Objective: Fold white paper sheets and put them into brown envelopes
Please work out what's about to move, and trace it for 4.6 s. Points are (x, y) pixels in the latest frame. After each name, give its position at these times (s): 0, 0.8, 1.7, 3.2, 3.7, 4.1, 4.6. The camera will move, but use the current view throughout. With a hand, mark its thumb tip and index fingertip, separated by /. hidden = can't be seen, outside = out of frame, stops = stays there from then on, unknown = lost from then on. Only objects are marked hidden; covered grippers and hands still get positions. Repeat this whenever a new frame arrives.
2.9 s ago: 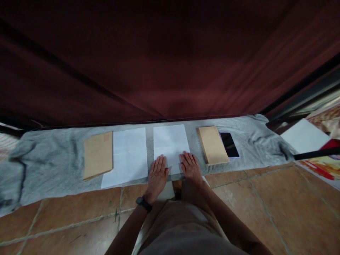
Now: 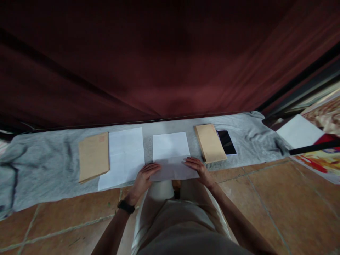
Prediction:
white paper sheet: (172, 156) (170, 147) (171, 153) (172, 152) (171, 152) (171, 151) (171, 147)
left hand: (151, 176)/(163, 167) (158, 158)/(153, 149) (157, 163)/(150, 152) (169, 172)/(166, 160) (164, 167)/(162, 158) (164, 165)/(165, 157) (165, 162)/(166, 155)
right hand: (193, 172)/(185, 163) (187, 153)/(187, 148) (188, 155)/(189, 147) (174, 172)/(175, 160) (187, 160)/(190, 151) (188, 152)/(189, 144) (189, 145)/(188, 138)

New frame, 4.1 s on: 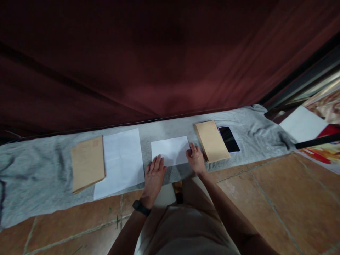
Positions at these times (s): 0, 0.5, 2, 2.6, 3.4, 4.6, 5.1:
left hand: (164, 168)/(165, 159) (164, 164)/(166, 156) (165, 148)/(160, 140) (173, 150)/(169, 141) (166, 157)/(160, 148) (169, 157)/(161, 147) (169, 158)/(160, 147)
right hand: (189, 152)/(190, 144) (189, 145)/(187, 137) (180, 144)/(182, 136) (180, 145)/(182, 135) (180, 145)/(182, 136) (181, 153)/(184, 143) (172, 148)/(172, 140)

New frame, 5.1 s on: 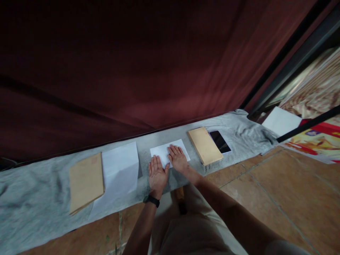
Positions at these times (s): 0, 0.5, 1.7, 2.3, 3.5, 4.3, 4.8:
left hand: (167, 165)/(158, 157) (166, 165)/(158, 156) (171, 169)/(164, 159) (166, 157)/(163, 150) (168, 165)/(166, 155) (167, 168)/(163, 159) (168, 168)/(164, 159)
right hand: (169, 156)/(168, 148) (177, 152)/(178, 144) (178, 153)/(180, 145) (175, 152)/(175, 145) (172, 160)/(172, 151) (176, 158)/(178, 148) (175, 152)/(176, 144)

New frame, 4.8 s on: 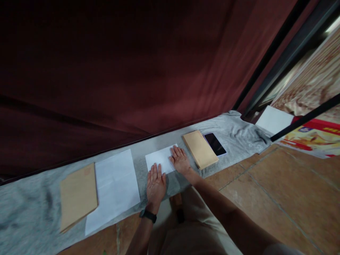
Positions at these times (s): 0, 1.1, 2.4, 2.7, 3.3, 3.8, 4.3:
left hand: (163, 175)/(160, 165) (164, 176)/(160, 165) (167, 171)/(162, 160) (165, 160)/(162, 153) (160, 163)/(153, 156) stops
right hand: (171, 158)/(171, 149) (176, 175)/(178, 163) (173, 167)/(172, 157) (167, 159)/(166, 152) (172, 157)/(174, 148) (175, 157)/(177, 148) (172, 164)/(174, 154)

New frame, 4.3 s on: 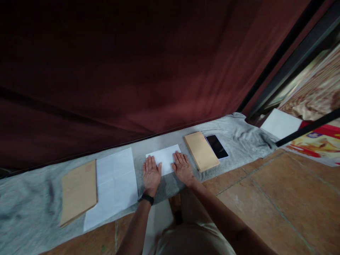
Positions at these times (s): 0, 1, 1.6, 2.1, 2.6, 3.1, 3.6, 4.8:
white paper sheet: (165, 160) (165, 161) (165, 161) (166, 161) (165, 151) (163, 163) stops
left hand: (160, 165)/(153, 157) (165, 185)/(157, 173) (175, 181)/(170, 169) (174, 179)/(171, 168) (164, 165)/(164, 158) (164, 170)/(166, 169) (170, 181)/(173, 179) (172, 184)/(172, 174)
right hand: (173, 164)/(174, 154) (177, 164)/(180, 154) (183, 161)/(183, 155) (184, 160)/(183, 162) (173, 160)/(169, 158) (182, 163)/(182, 158) (185, 165)/(183, 159) (165, 163)/(161, 157)

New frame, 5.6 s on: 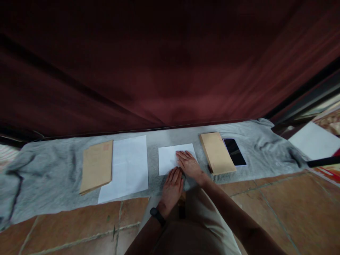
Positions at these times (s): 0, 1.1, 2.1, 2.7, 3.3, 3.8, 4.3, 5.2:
left hand: (181, 180)/(183, 171) (178, 164)/(181, 156) (180, 173)/(180, 165) (179, 165)/(180, 158) (178, 158)/(179, 149) (179, 165)/(180, 155) (176, 161)/(176, 152) (174, 160)/(171, 150)
right hand: (178, 162)/(174, 156) (182, 179)/(177, 171) (180, 180)/(177, 173) (181, 180)/(178, 172) (182, 178)/(178, 170) (184, 174)/(180, 166) (179, 159)/(179, 151) (184, 156)/(186, 148)

